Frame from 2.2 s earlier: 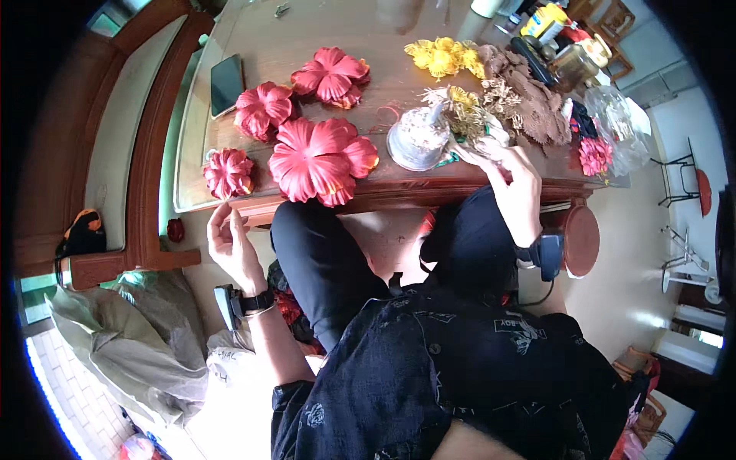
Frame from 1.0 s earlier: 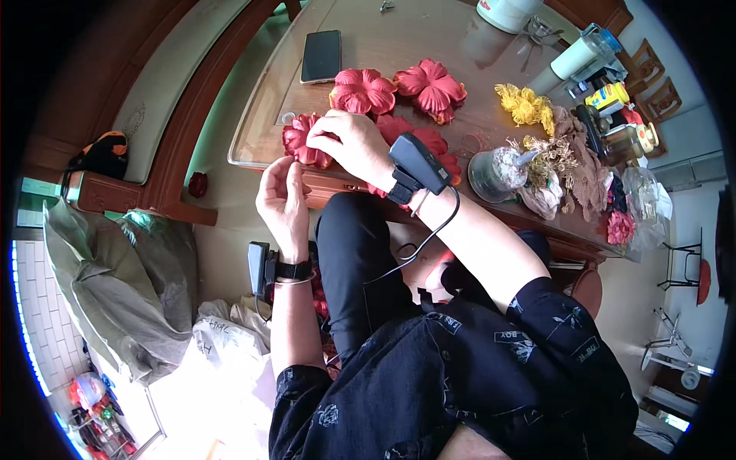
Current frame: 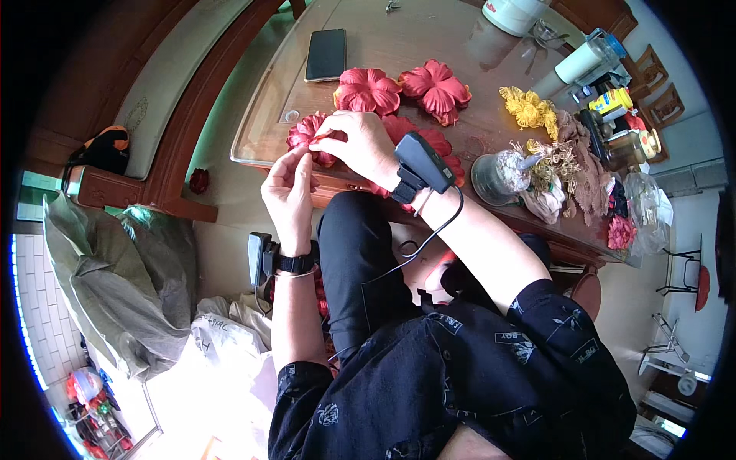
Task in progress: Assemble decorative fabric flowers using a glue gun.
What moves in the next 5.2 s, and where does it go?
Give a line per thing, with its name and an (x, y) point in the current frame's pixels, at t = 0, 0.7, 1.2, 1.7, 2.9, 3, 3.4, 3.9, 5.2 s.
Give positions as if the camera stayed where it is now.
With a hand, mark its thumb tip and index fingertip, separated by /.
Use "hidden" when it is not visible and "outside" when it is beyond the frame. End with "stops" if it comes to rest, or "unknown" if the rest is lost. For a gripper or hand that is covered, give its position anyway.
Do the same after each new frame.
small red fabric petal layer: (308, 136) (312, 136) (317, 136) (313, 137) (384, 147) (401, 164) (435, 174) (505, 195) (552, 137)
left hand: (308, 157)/(308, 149) (310, 153)/(306, 143) (311, 159)/(308, 150) (318, 154)/(309, 144) (400, 178)/(368, 140) (416, 189)/(381, 150) (430, 190)/(439, 187) (501, 190)/(506, 186) (535, 121)/(541, 123)
right hand: (318, 142)/(321, 136) (319, 144)/(324, 137) (324, 132)/(327, 128) (320, 125)/(322, 128) (397, 120)/(395, 119) (409, 137)/(405, 138) (482, 182)/(483, 158) (518, 201)/(514, 195) (565, 142)/(556, 138)

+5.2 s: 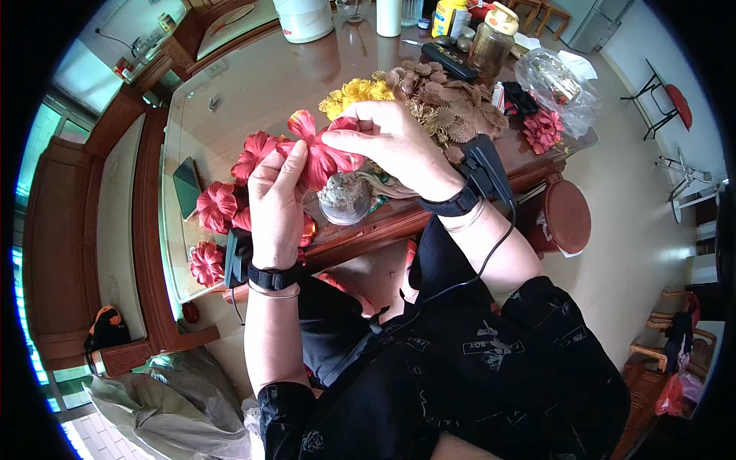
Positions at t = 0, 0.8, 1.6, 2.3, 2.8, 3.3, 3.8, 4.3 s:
small red fabric petal layer: (317, 147) (320, 148) (326, 166) (325, 167) (327, 163) (333, 171) stops
yellow flower stamen: hidden hidden hidden hidden (366, 121) (326, 143) (321, 143) (314, 143)
left hand: (294, 149)/(301, 145) (298, 145)/(308, 143) (298, 173)/(304, 179) (305, 190)/(308, 185) (327, 171)/(309, 142) (346, 172)/(330, 153) (306, 154)/(306, 147) (300, 158)/(303, 152)
right hand: (329, 141)/(328, 141) (331, 136)/(334, 135) (356, 160)/(349, 165) (370, 141)/(376, 137) (368, 123)/(371, 118) (340, 140)/(336, 145) (326, 137)/(326, 141) (319, 137)/(317, 141)

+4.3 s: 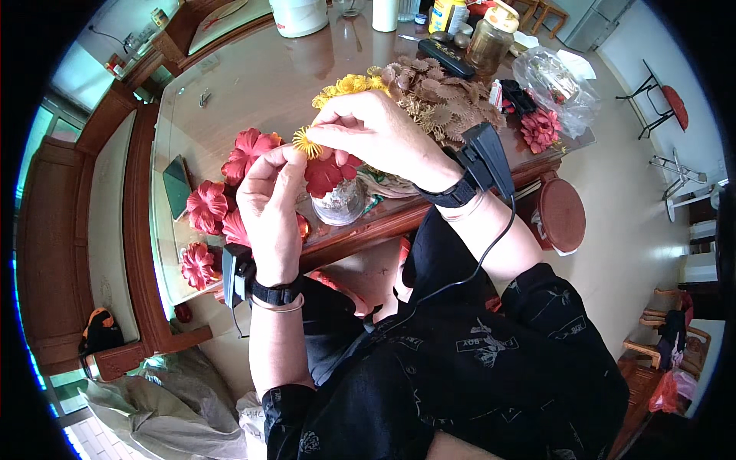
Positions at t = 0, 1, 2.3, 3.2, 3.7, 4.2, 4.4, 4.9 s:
yellow flower stamen: (308, 141) (313, 148) (319, 152) (319, 152) (322, 154) stops
left hand: (293, 157)/(297, 151) (298, 156)/(302, 151) (311, 155)/(313, 154) (312, 156)/(305, 149) (314, 164)/(309, 153) (317, 168)/(311, 157) (315, 172)/(310, 162) (318, 169)/(309, 156)
right hand: (314, 135)/(312, 139) (319, 140)/(320, 143) (325, 148)/(327, 149) (317, 143)/(321, 151) (320, 142)/(321, 149) (320, 146)/(323, 150) (319, 148)/(319, 149) (326, 150)/(324, 150)

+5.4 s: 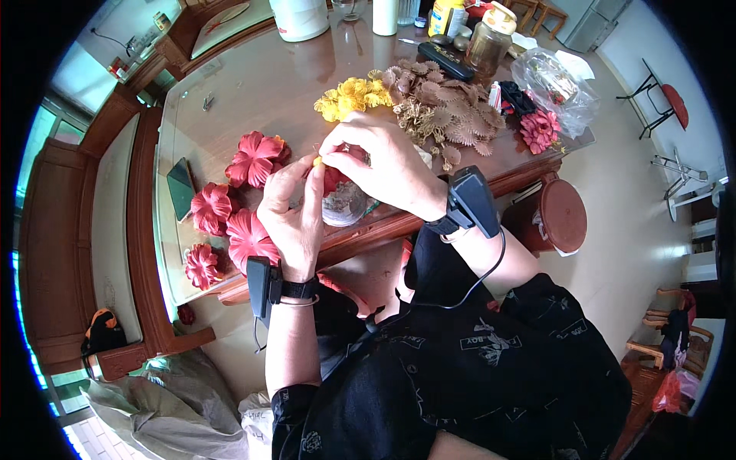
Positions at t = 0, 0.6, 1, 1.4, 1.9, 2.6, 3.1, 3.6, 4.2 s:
medium red fabric petal layer: (212, 208) (212, 208) (212, 208) (212, 208) (212, 208) (212, 208) (208, 212) (226, 250) (278, 257)
left hand: (318, 173)/(311, 162) (332, 178)/(315, 158) (313, 170)/(312, 157) (309, 184)/(305, 168) (322, 241)/(326, 233) (280, 277)/(282, 270) (257, 280)/(258, 272) (217, 249)/(224, 239) (270, 255)/(269, 256)
right hand: (334, 155)/(332, 149) (326, 159)/(326, 153) (332, 161)/(327, 151) (360, 173)/(359, 160) (399, 192)/(400, 187) (248, 232)/(246, 223) (214, 214)/(217, 207) (242, 246)/(235, 242) (299, 248)/(307, 240)

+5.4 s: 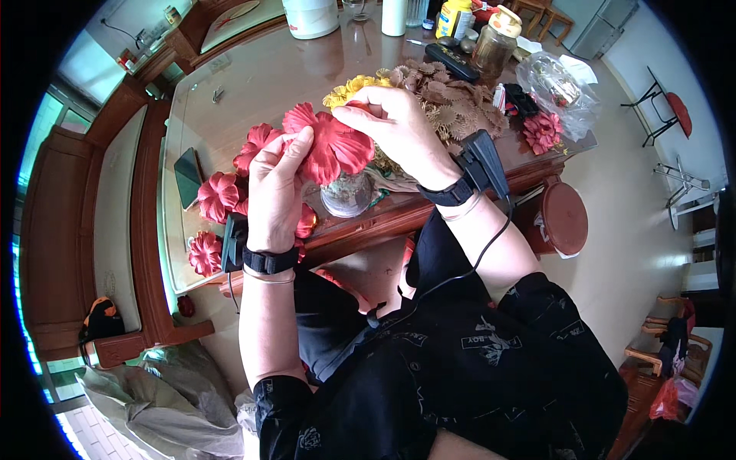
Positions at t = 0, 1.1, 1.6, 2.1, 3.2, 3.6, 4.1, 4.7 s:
medium red fabric petal layer: (325, 141) (329, 152) (328, 152) (330, 152) (333, 158) stops
left hand: (302, 135)/(311, 127) (315, 150)/(322, 146) (321, 148)/(326, 144) (325, 152)/(325, 144) (294, 171)/(305, 165) (308, 180)/(313, 180) (312, 172)/(284, 156) (298, 177)/(282, 162)
right hand: (341, 117)/(340, 116) (341, 134)/(347, 133) (342, 137)/(350, 138) (343, 143)/(345, 138) (364, 130)/(352, 137) (361, 135)/(355, 143) (348, 136)/(352, 146) (355, 136)/(356, 144)

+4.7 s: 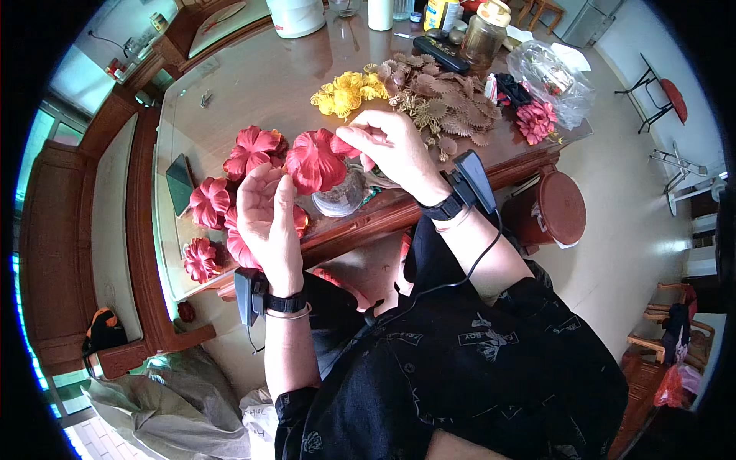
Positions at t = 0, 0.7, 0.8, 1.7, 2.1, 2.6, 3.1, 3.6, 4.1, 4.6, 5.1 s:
left hand: (286, 179)/(269, 165) (291, 192)/(301, 188) (289, 192)/(301, 189) (288, 188)/(304, 188) (300, 186)/(306, 180) (291, 205)/(297, 206) (278, 221)/(279, 218) (270, 209)/(271, 206) (271, 213)/(273, 211) (273, 212)/(275, 210) (268, 198)/(263, 191)
right hand: (342, 135)/(344, 142) (396, 183)/(401, 179) (393, 179)/(396, 175) (323, 166)/(316, 158) (346, 170)/(339, 158) (310, 135)/(308, 133) (266, 167)/(258, 153) (266, 164)/(266, 153) (268, 174)/(263, 162) (261, 165)/(263, 158) (262, 161)/(264, 158)

